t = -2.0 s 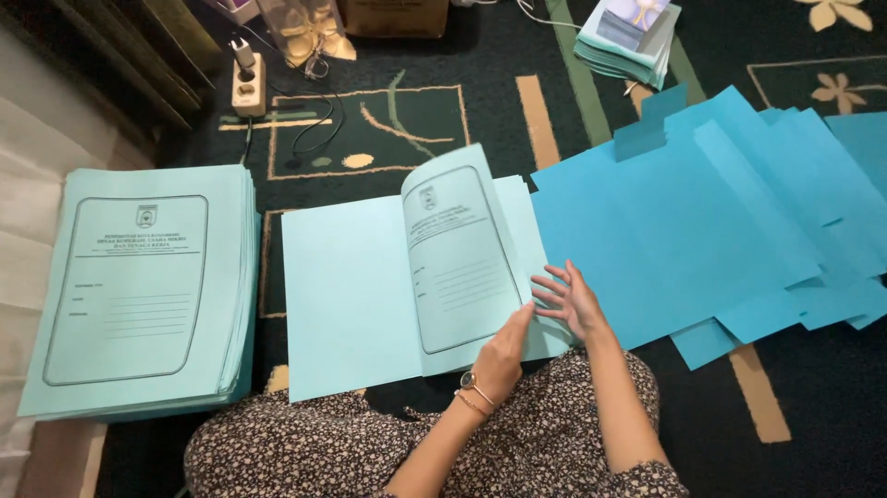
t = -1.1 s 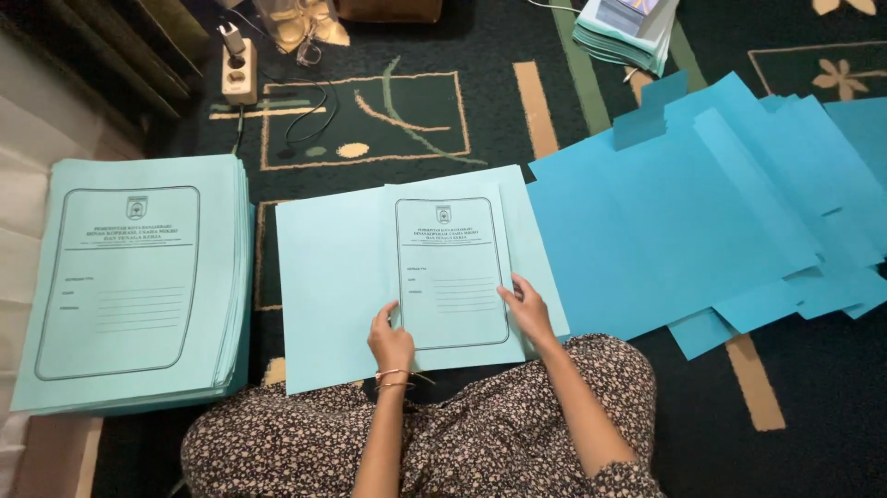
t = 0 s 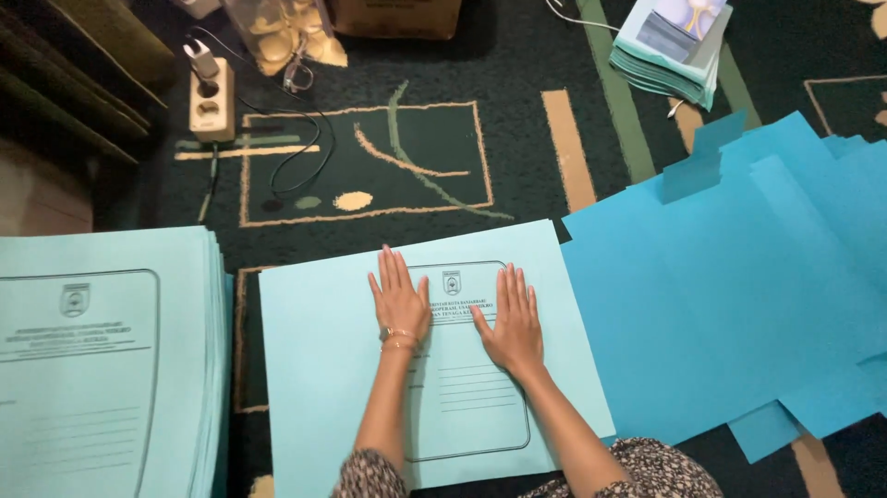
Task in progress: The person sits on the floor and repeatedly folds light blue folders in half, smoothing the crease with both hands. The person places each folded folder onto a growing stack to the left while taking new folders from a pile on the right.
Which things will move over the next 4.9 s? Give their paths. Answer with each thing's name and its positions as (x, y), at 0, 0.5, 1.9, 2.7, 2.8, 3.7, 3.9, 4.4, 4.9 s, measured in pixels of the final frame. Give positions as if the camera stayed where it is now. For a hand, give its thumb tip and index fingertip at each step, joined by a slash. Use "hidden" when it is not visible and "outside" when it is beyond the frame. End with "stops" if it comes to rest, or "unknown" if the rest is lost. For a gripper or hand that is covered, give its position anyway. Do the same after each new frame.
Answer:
light blue printed folder: (464, 357) (463, 359) (467, 350) (467, 357) (467, 369) (313, 359) (191, 367) (83, 396) (70, 399)
left hand: (424, 277)/(395, 251) (424, 351)/(393, 324) (437, 308)/(402, 279) (451, 425)/(412, 403) (437, 424)/(393, 410) (173, 466)/(185, 437) (27, 481)/(39, 449) (108, 480)/(24, 476) (322, 425)/(273, 399)
right hand: (473, 307)/(502, 270) (472, 309)/(501, 270) (462, 263)/(494, 227) (456, 415)/(473, 368) (453, 433)/(469, 385) (403, 373)/(439, 345) (287, 378)/(327, 349) (141, 451)/(235, 372) (393, 420)/(408, 372)

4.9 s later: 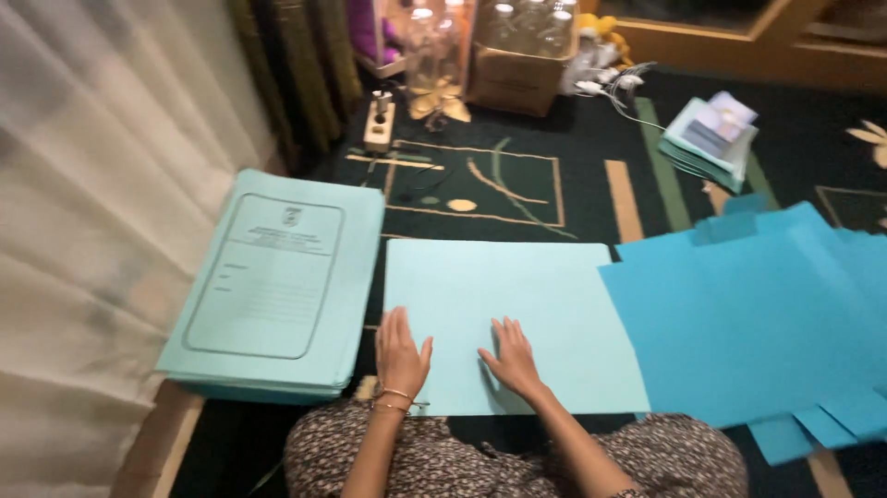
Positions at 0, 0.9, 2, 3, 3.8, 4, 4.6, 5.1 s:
light blue printed folder: (510, 326) (541, 325) (478, 325) (523, 319) (517, 321) (510, 318) (526, 315) (536, 321)
left hand: (429, 340)/(404, 309) (441, 325)/(446, 296) (377, 328)/(355, 309) (414, 333)/(399, 316) (396, 329)/(390, 312) (395, 333)/(384, 315) (392, 338)/(386, 323) (499, 324)/(503, 306)
right hand: (479, 351)/(493, 322) (567, 370)/(584, 346) (537, 356)/(593, 335) (635, 328)/(643, 315) (626, 335)/(631, 322) (607, 337)/(618, 319) (635, 340)/(632, 324) (587, 353)/(600, 342)

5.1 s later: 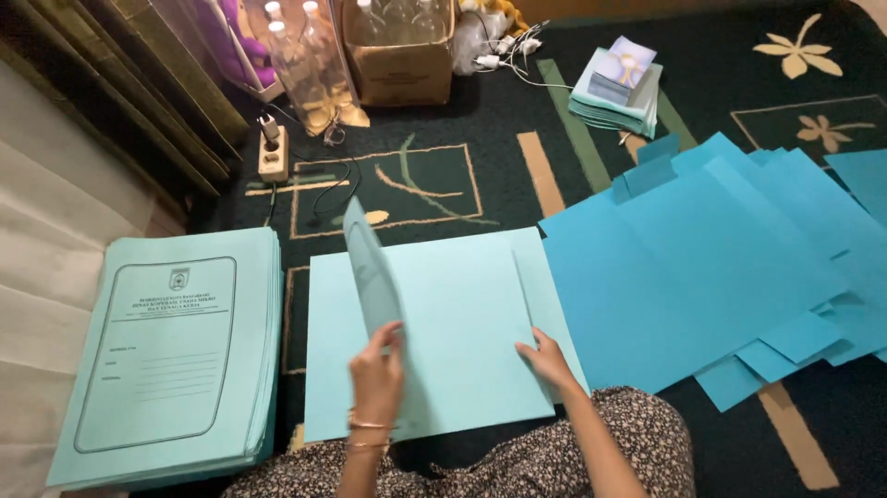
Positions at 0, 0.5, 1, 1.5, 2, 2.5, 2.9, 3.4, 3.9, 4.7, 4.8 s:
light blue printed folder: (443, 329) (446, 323) (466, 332) (465, 327) (467, 325) (463, 326) (465, 326) (467, 325) (463, 330) (469, 332) (474, 334)
left hand: (401, 344)/(401, 324) (469, 335)/(455, 323) (432, 378)/(433, 347) (432, 347)/(411, 322) (419, 261)/(405, 239) (433, 364)/(409, 337) (437, 376)/(410, 348) (432, 288)/(406, 264) (436, 323)/(406, 299) (425, 380)/(415, 356) (421, 378)/(417, 349)
right hand: (516, 342)/(532, 326) (523, 349)/(527, 334) (546, 373)/(549, 365) (452, 350)/(458, 314) (453, 340)/(458, 306) (451, 345)/(459, 313) (438, 326)/(447, 290) (465, 269)/(485, 240) (465, 274)/(484, 246) (469, 385)/(485, 353) (469, 383)/(483, 355)

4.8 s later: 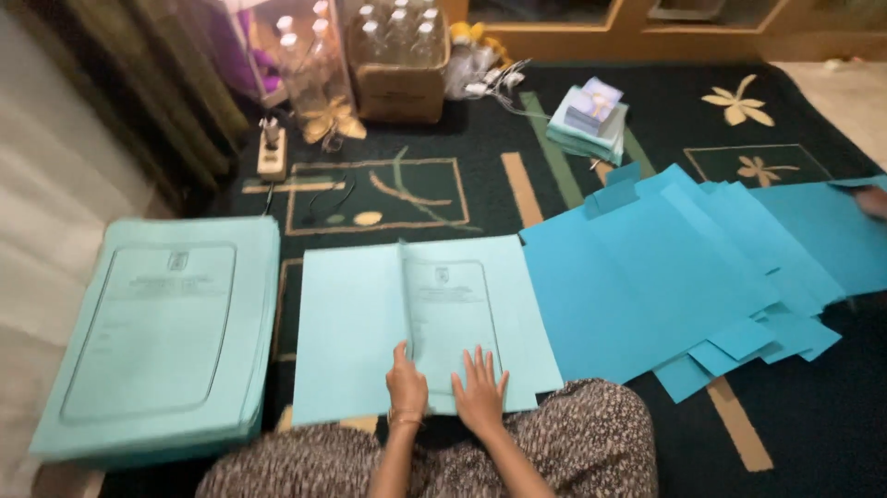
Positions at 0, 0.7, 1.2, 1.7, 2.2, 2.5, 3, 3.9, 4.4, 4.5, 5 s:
light blue printed folder: (457, 329) (238, 311) (183, 320) (178, 328) (172, 330) (160, 332) stops
light blue printed folder: (367, 332) (367, 332) (367, 332) (367, 332) (367, 332) (367, 332) (424, 329) (424, 329) (417, 326) stops
left hand: (408, 368)/(404, 341) (128, 378)/(115, 349) (177, 402)/(113, 410) (151, 410)/(73, 456) (148, 417)/(72, 454) (156, 377)/(62, 406) (324, 378)/(279, 367) (317, 348)/(310, 340) (308, 366)/(298, 348) (317, 364)/(292, 351) (323, 366)/(305, 351)
right hand: (452, 373)/(466, 349) (301, 356)/(320, 324) (229, 357)/(261, 312) (239, 355)/(264, 315) (205, 350)/(261, 316) (278, 330)/(289, 320) (482, 347)/(498, 324) (532, 342)/(539, 334) (535, 337)/(536, 325) (533, 339)/(549, 322) (524, 344)/(539, 328)

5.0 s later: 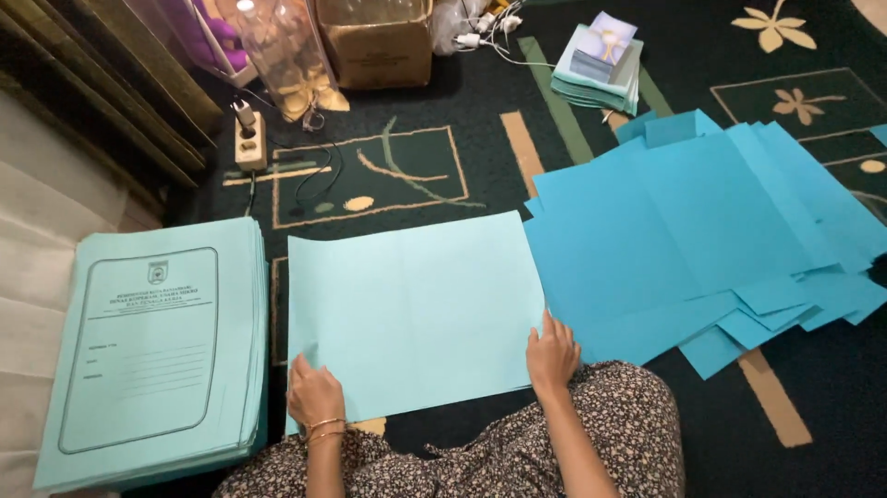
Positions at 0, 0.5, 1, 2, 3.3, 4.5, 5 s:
light blue printed folder: (413, 318) (437, 304) (455, 294) (453, 299) (457, 305) (190, 337) (169, 345)
left hand: (322, 369)/(301, 355) (417, 341)/(419, 311) (480, 329)/(457, 314) (411, 239)/(392, 220) (421, 355)/(392, 340) (94, 404)/(80, 379) (176, 389)/(111, 389)
right hand: (532, 330)/(548, 311) (523, 333)/(529, 319) (553, 319)/(557, 314) (434, 316)/(436, 282) (479, 344)/(506, 317) (256, 344)/(282, 310) (243, 338)/(273, 319)

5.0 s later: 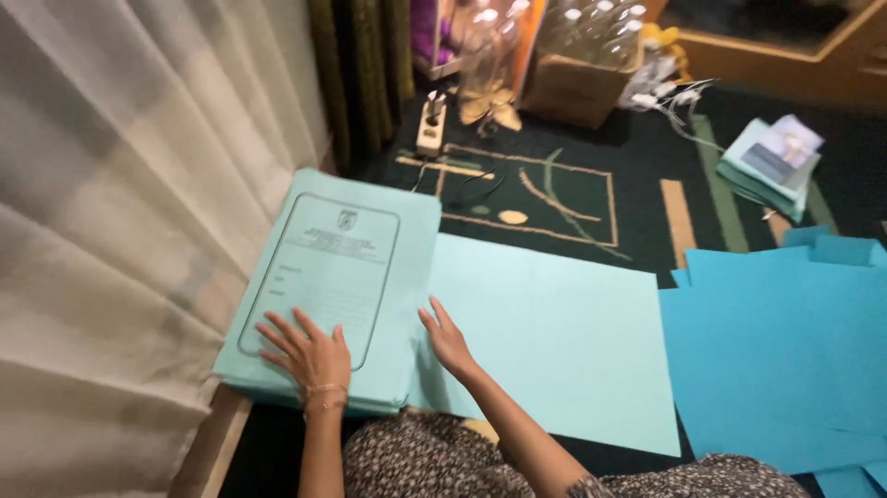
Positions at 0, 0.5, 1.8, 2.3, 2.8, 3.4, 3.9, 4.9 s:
light blue printed folder: (541, 339) (546, 340) (659, 344) (625, 330) (594, 339) (598, 341) (589, 358) (334, 287)
left hand: (340, 331)/(294, 311) (472, 349)/(423, 327) (649, 356)/(636, 348) (580, 384)/(568, 341) (551, 299)/(533, 270) (558, 355)/(536, 320) (526, 412)/(497, 379) (339, 343)/(280, 333)
right hand: (419, 307)/(431, 298) (609, 378)/(643, 360) (675, 385)/(681, 377) (698, 356)/(692, 346) (587, 347)/(606, 317) (586, 348)/(605, 317) (625, 415)/(672, 406) (397, 347)/(413, 322)

